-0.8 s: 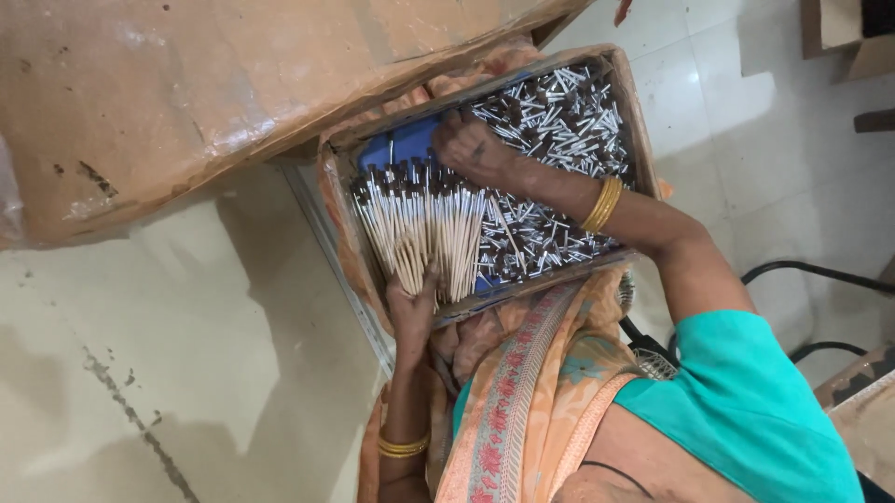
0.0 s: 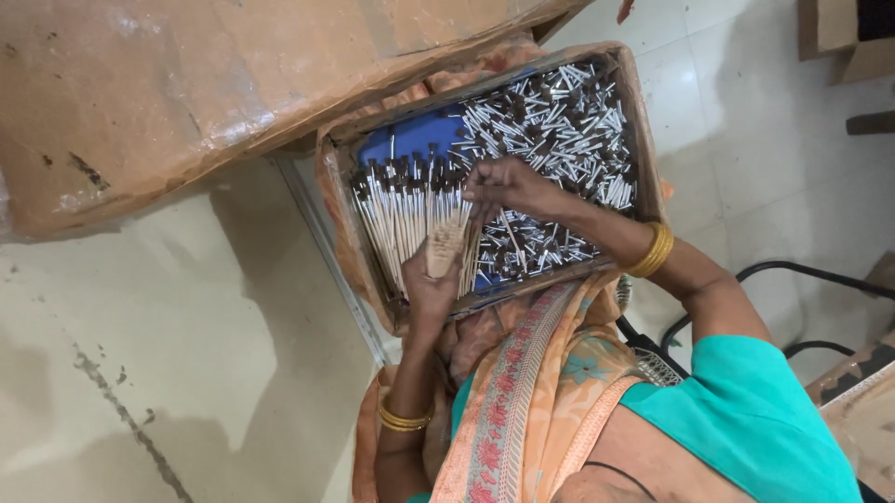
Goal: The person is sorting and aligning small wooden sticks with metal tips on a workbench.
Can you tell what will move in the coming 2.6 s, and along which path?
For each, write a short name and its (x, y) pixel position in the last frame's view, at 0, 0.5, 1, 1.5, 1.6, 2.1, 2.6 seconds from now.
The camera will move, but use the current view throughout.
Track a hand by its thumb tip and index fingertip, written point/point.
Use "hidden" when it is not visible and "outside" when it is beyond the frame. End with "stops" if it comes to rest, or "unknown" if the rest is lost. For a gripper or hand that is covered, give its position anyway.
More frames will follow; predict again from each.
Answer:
bundle of wooden sticks: (442, 251) (404, 255) (410, 240) (421, 260) (411, 263) (410, 236) (413, 234)
left hand: (458, 254)/(456, 240) (435, 254)/(439, 252) (452, 246)/(451, 233) (440, 264)/(433, 254) (433, 264)/(431, 259) (446, 240)/(450, 225) (452, 242)/(452, 226)
right hand: (467, 190)/(467, 199) (455, 140)/(449, 128) (470, 181)/(467, 186) (468, 141)/(471, 130) (470, 139)/(461, 123) (476, 172)/(469, 168) (475, 182)/(470, 173)

